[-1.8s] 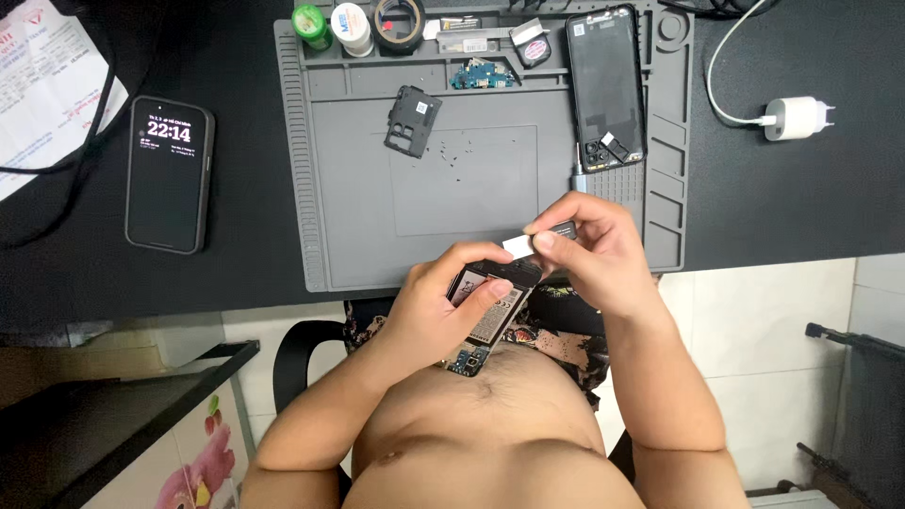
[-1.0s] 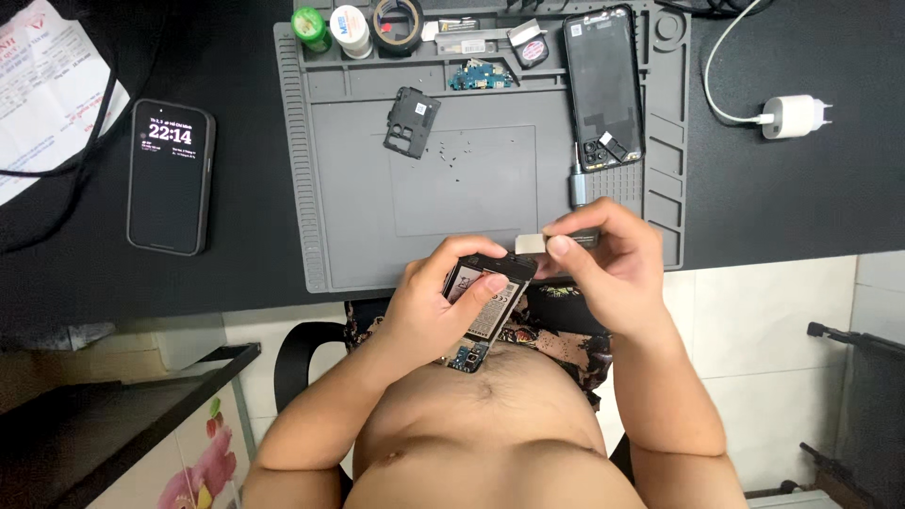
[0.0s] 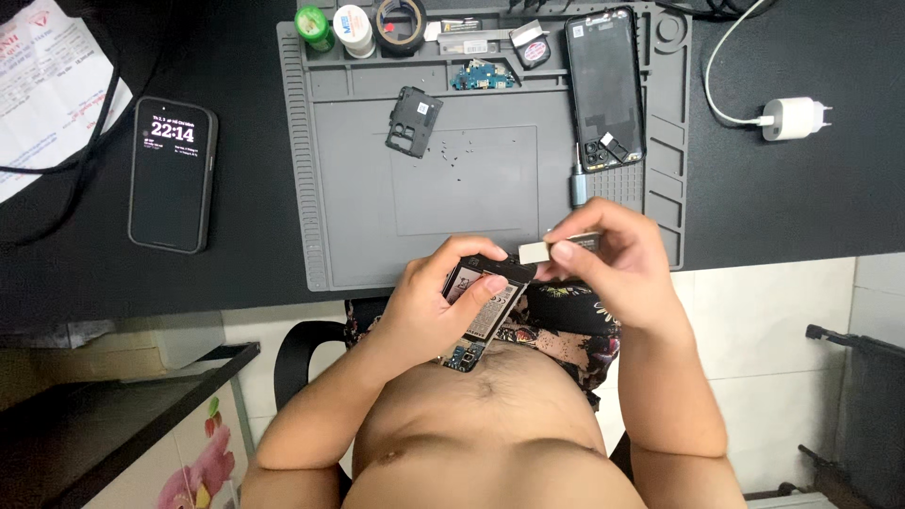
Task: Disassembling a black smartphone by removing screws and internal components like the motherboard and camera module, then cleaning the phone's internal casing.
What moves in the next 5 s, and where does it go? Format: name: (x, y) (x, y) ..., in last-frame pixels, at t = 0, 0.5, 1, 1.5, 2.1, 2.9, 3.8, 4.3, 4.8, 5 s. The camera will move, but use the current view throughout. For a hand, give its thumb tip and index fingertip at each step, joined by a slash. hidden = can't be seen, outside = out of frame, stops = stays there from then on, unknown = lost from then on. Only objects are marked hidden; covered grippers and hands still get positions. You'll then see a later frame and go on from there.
opened black smartphone with exposed battery: (478, 310) (475, 306) (479, 309) (473, 293) (467, 286) (470, 282) (473, 289) (473, 285) (383, 232) (358, 224)
flat metal pry tool with black handle: (559, 249) (559, 247) (550, 247) (564, 229) (577, 215) (542, 219) (540, 234) (566, 220) (590, 206) (586, 226)
narrow black speaker cover: (502, 267) (499, 261) (500, 267) (492, 245) (510, 221) (517, 177) stops
left hand: (497, 279)/(498, 259) (496, 273)/(496, 253) (496, 275)/(502, 256) (489, 261)/(490, 238) (480, 257)/(474, 201) (454, 241)/(474, 196) (461, 250)/(472, 195) (451, 258)/(455, 204) (340, 192)/(342, 160) (330, 182)/(343, 151)
right hand: (556, 248)/(549, 241) (551, 246)/(546, 239) (546, 248)/(539, 239) (566, 233)/(537, 226) (538, 223)/(543, 217) (517, 220)/(504, 219) (511, 236)/(501, 238) (565, 222)/(536, 227) (592, 196)/(582, 189) (550, 231)/(566, 210)

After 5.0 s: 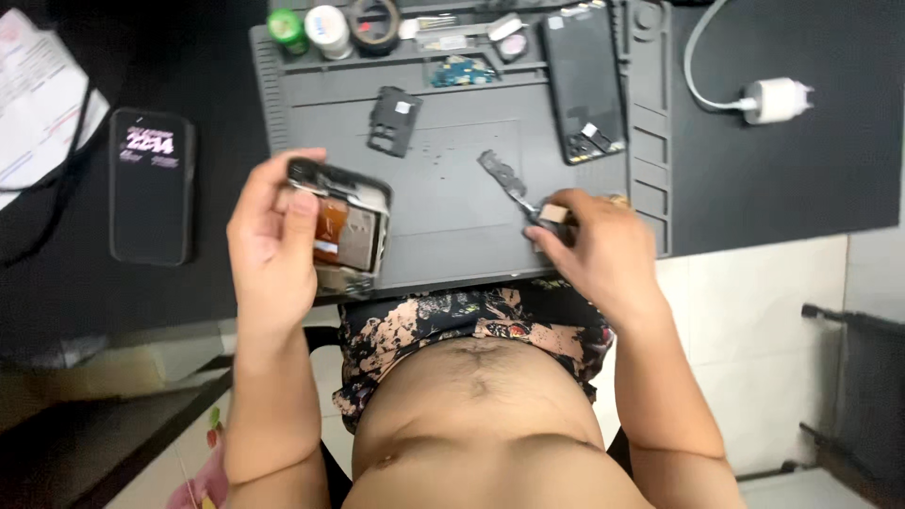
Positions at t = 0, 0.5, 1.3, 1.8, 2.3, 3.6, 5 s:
opened black smartphone with exposed battery: (339, 230) (441, 236) (420, 237) (414, 240) (412, 245) (475, 261) (478, 264)
flat metal pry tool with black handle: (571, 221) (648, 166) (582, 202) stops
blue-grey precision screwdriver: (539, 219) (539, 219) (541, 218) (549, 206) (482, 223) (560, 252) (541, 249)
left hand: (309, 190)/(320, 158) (462, 216)/(456, 201) (432, 274)/(428, 203) (405, 280)/(382, 214) (402, 282)/(377, 221) (471, 262)/(464, 242) (480, 259)/(467, 247)
right hand: (535, 228)/(551, 206) (658, 172)/(657, 161) (540, 226)/(549, 214) (523, 216)/(527, 198) (470, 229)/(462, 218) (520, 239)/(523, 244) (502, 249)/(530, 267)

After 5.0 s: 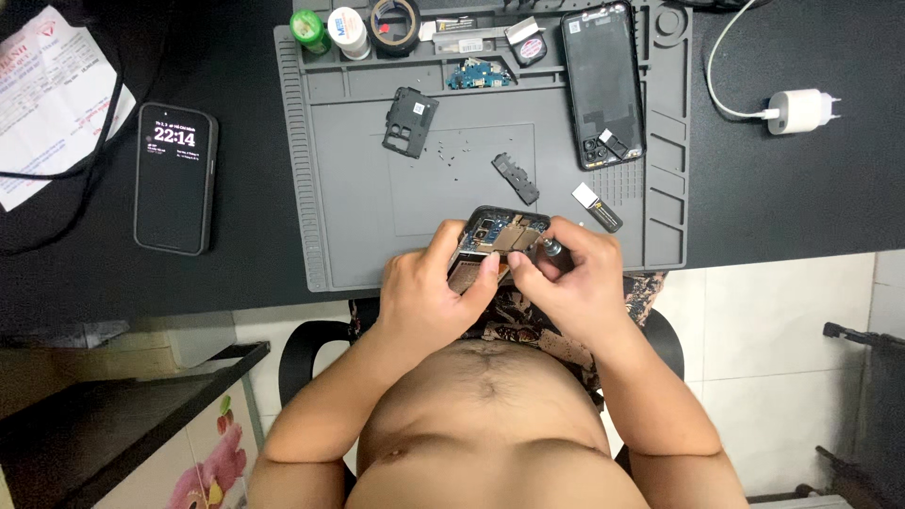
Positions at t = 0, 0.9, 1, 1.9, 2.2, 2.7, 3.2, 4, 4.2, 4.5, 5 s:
opened black smartphone with exposed battery: (489, 264) (421, 241) (431, 240) (440, 232) stops
blue-grey precision screwdriver: (553, 252) hidden hidden (594, 224) (576, 237) hidden hidden hidden hidden hidden hidden
narrow black speaker cover: (515, 178) (516, 175) (515, 179) (536, 191) (540, 210) (506, 228) stops
left hand: (490, 260)/(479, 247) (431, 243)/(409, 202) (434, 240)/(425, 200) (438, 259)/(431, 262) (418, 297)/(456, 272) (473, 255)/(473, 221) (481, 249)/(481, 215) (479, 250)/(503, 213) (477, 246)/(505, 210) (474, 240)/(499, 217) (471, 238)/(500, 218)
right hand: (513, 250)/(542, 270) (524, 199)/(539, 180) (526, 199)/(537, 183) (552, 206)/(552, 181) (534, 236)/(536, 210) (524, 257)/(509, 253) (516, 256)/(504, 250) (517, 257)/(503, 248) (517, 258)/(502, 250) (524, 260)/(503, 253) (527, 261)/(507, 254)

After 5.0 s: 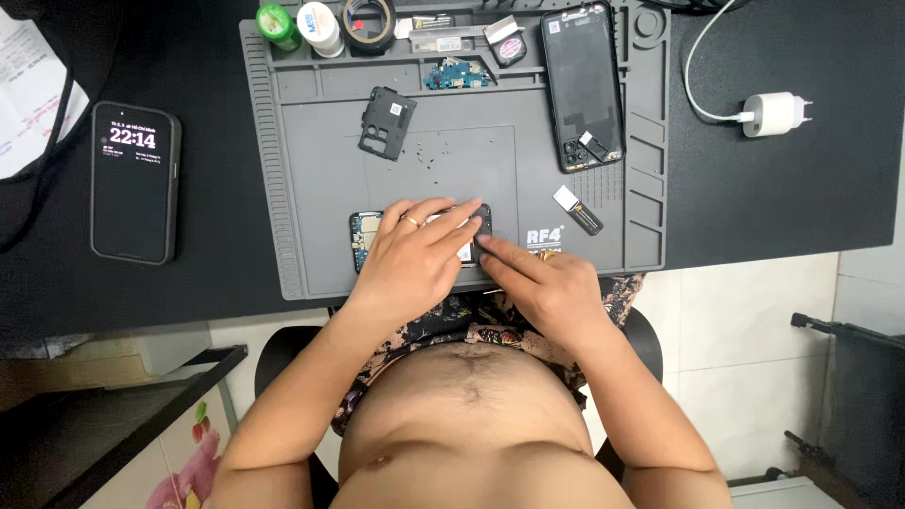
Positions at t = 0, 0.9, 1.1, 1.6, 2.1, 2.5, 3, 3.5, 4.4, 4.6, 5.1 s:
opened black smartphone with exposed battery: (421, 239) (421, 239) (421, 239) (421, 239) (421, 239) (421, 239) (421, 239) (421, 239) (439, 214) (417, 230) (437, 260)
blue-grey precision screwdriver: hidden (511, 276) (511, 281) (512, 293) (509, 294) (505, 303) (512, 306) (540, 283) (595, 237) (580, 240) (515, 254)
narrow black speaker cover: (482, 233) (482, 233) (483, 232) (483, 234) (483, 233) (483, 234) (482, 235) (483, 235) (371, 236) (362, 260) (413, 315)
left hand: (452, 245)/(481, 225) (453, 259)/(480, 232) (455, 261)/(481, 231) (457, 263)/(479, 236) (457, 260)/(479, 237) (456, 261)/(479, 236) (456, 260)/(482, 240) (472, 260)/(481, 235) (378, 224)/(384, 187) (364, 251)/(359, 208) (407, 313)/(381, 255)
right hand: (509, 267)/(489, 261) (500, 266)/(490, 245) (506, 275)/(483, 259) (498, 278)/(485, 257) (495, 281)/(489, 256) (485, 291)/(483, 272) (495, 290)/(482, 269) (488, 287)/(494, 278) (571, 227)/(554, 232) (554, 227)/(541, 227) (488, 246)/(481, 237)

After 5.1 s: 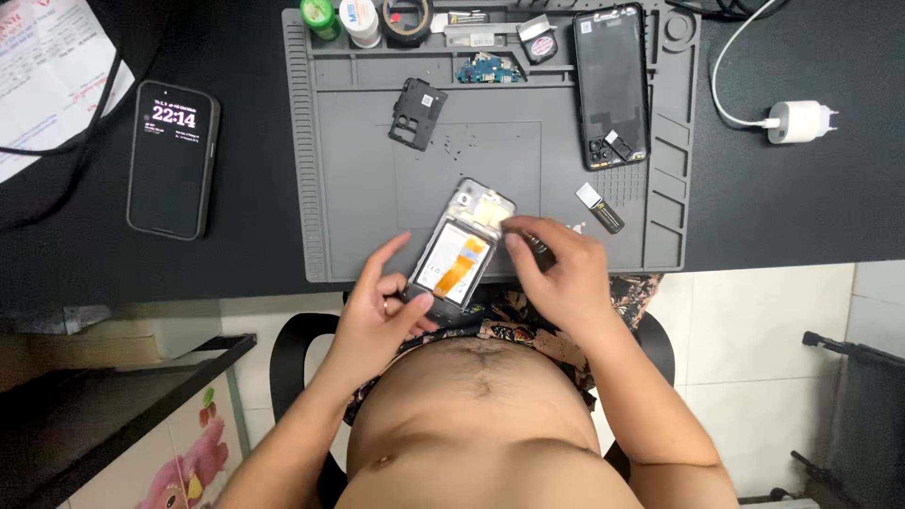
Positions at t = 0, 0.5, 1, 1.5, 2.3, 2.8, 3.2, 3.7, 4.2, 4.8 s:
blue-grey precision screwdriver: (537, 246) (511, 244) (536, 230) (544, 228) (516, 211) (509, 210) (509, 206) (502, 209) (499, 201) (498, 201)
black motherboard cover with camera cutouts: (417, 115) (417, 115) (416, 113) (456, 178) (452, 205) stops
left hand: (428, 299)/(404, 242) (430, 294)/(407, 234) (424, 132)/(383, 114) (445, 188)/(442, 165) (446, 191)/(448, 184) (439, 190)/(443, 188) (440, 195)/(443, 185) (438, 198)/(439, 187) (434, 214)/(427, 187) (442, 227)/(428, 201)
right hand: (512, 237)/(504, 228) (484, 232)/(479, 221) (507, 225)/(500, 218) (516, 222)/(508, 211) (473, 208)/(477, 189) (470, 205)/(469, 188) (473, 200)/(468, 181) (471, 203)/(469, 182) (473, 209)/(454, 190) (471, 207)/(452, 188)

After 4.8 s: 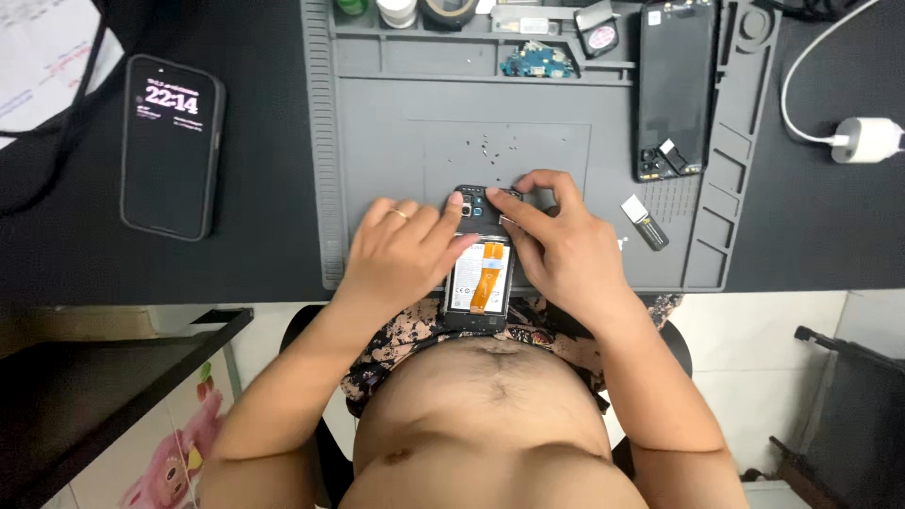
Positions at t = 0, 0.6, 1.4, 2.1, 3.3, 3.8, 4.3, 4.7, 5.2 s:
opened black smartphone with exposed battery: (481, 260) (481, 260) (481, 260) (481, 260) (481, 260) (480, 254) (487, 262) (487, 250) (500, 237)
blue-grey precision screwdriver: (544, 215) (543, 255) (515, 240) (527, 278) hidden (591, 251) (575, 240) (600, 238) (603, 148)
narrow black speaker cover: (474, 322) (474, 322) (474, 322) (474, 322) (474, 322) hidden hidden hidden (435, 246)
black motherboard cover with camera cutouts: (488, 211) (492, 214) (488, 212) (485, 221) (473, 241) (470, 241) (513, 250) (541, 234) (557, 235)
left hand: (478, 238)/(463, 208) (490, 259)/(475, 197) (504, 268)/(494, 224) (488, 268)/(465, 224) (467, 293)/(457, 249) (517, 345)/(490, 277) (459, 325)/(502, 277) (482, 305)/(518, 254) (471, 295)/(502, 249)
right hand: (512, 220)/(493, 198) (524, 237)/(517, 214) (509, 240)/(491, 201) (514, 251)/(506, 219) (584, 263)/(553, 232) (574, 236)/(562, 211) (578, 240)/(585, 202) (582, 240)/(579, 227) (576, 149)/(574, 141)

